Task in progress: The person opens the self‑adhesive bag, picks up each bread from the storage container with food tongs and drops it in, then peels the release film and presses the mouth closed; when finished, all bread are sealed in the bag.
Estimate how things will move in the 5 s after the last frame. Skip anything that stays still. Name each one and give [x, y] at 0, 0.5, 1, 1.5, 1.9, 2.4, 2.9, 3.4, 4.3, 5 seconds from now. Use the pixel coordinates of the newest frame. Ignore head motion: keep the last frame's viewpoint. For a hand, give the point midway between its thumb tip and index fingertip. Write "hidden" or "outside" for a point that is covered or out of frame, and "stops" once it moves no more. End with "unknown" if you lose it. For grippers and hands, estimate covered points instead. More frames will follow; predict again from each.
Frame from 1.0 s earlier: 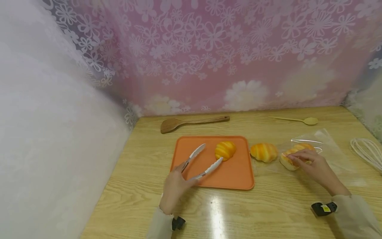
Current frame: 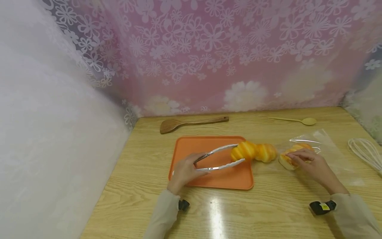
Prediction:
metal tongs with white tips: [211, 161] [222, 160] [225, 158] [225, 158] [227, 158] [227, 158] [228, 159] [234, 161] [236, 163] [190, 156]
golden croissant bread: [244, 152] [257, 157] [260, 157] [260, 157] [262, 157] [262, 158] [265, 158] [271, 162] stops
left hand: [211, 164] [222, 161] [225, 159] [226, 159] [227, 159] [228, 159] [230, 160] [235, 162] [237, 164] [192, 157]

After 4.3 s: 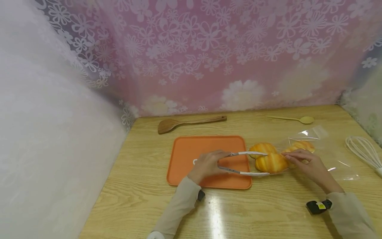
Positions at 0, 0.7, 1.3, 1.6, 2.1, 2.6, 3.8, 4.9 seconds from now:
metal tongs with white tips: [234, 163] [187, 156] [136, 160] [130, 166] [127, 170] stops
golden croissant bread: [272, 163] [271, 163] [271, 163] [271, 163] [271, 163] [271, 163] [271, 163] [268, 147]
golden croissant bread: [263, 149] [263, 149] [263, 149] [263, 149] [263, 149] [263, 149] [263, 149] [268, 130]
long pale twisted bread: [298, 150] [298, 150] [298, 150] [298, 150] [298, 150] [298, 150] [298, 150] [286, 156]
clear self-adhesive plastic bag: [306, 154] [305, 154] [305, 154] [304, 154] [305, 154] [305, 154] [299, 153] [287, 154]
left hand: [235, 164] [190, 157] [141, 160] [134, 166] [132, 169] [133, 169] [275, 180] [267, 157]
right hand: [289, 157] [288, 157] [287, 157] [288, 157] [288, 157] [287, 158] [263, 131] unknown

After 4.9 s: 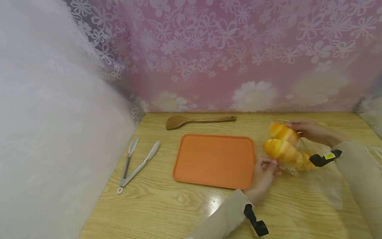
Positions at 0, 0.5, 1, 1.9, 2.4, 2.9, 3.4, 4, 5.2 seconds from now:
golden croissant bread: [280, 150] [277, 141] [276, 145] [288, 139] [286, 138] [294, 135] [295, 143] [298, 132] [292, 142]
golden croissant bread: [284, 133] [300, 137] [302, 145] [319, 142] [316, 143] [321, 140] [321, 151] [326, 142] [314, 146]
long pale twisted bread: [304, 161] [289, 161] [288, 164] [296, 161] [293, 161] [298, 156] [300, 164] [303, 154] [286, 159]
clear self-adhesive plastic bag: [300, 159] [289, 158] [289, 162] [302, 152] [300, 152] [305, 147] [305, 153] [310, 143] [303, 142]
left hand: [279, 161] [266, 139] [266, 141] [280, 132] [275, 130] [284, 121] [288, 130] [281, 120] [279, 116]

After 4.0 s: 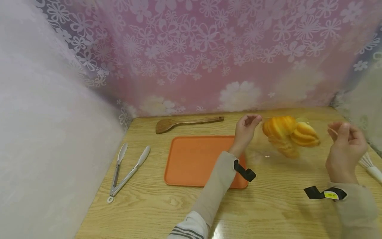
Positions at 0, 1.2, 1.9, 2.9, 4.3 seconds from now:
golden croissant bread: [279, 127] [275, 137] [275, 138] [268, 140] [263, 143]
golden croissant bread: [305, 135] [295, 140] [297, 143] [303, 147] [299, 148]
long pale twisted bread: [285, 147] [270, 154] [271, 155] [265, 156] [265, 156]
left hand: [264, 117] [262, 113] [257, 114] [260, 113] [260, 117]
right hand: [341, 123] [334, 118] [331, 123] [268, 117] [260, 114]

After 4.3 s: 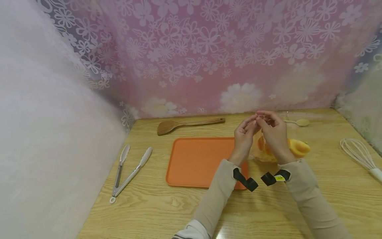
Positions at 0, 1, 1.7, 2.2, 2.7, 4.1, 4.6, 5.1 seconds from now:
golden croissant bread: [264, 144] [264, 147] [267, 147] [269, 147] [272, 147] [268, 143] stops
golden croissant bread: [299, 149] [298, 151] [299, 157] [295, 156] [291, 156] [291, 149] stops
clear self-adhesive plastic bag: [289, 138] [289, 139] [288, 141] [285, 142] [280, 142] stops
thin release film strip: hidden hidden hidden hidden [272, 120] hidden [316, 192] [316, 193]
left hand: [261, 118] [263, 120] [262, 121] [262, 121] [262, 121] [252, 116] stops
right hand: [260, 115] [264, 115] [265, 115] [266, 116] [283, 112] unknown

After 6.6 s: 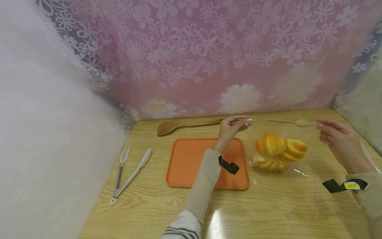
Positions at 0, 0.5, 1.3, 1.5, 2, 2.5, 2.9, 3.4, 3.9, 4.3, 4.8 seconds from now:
left hand: [252, 119] [251, 120] [252, 124] [253, 126] [250, 127] [256, 122] [257, 125] [259, 126] [255, 125] stops
right hand: [320, 122] [323, 125] [326, 125] [325, 123] [316, 122] [316, 121] [316, 116] [260, 125] [281, 128] [307, 126] [307, 129]

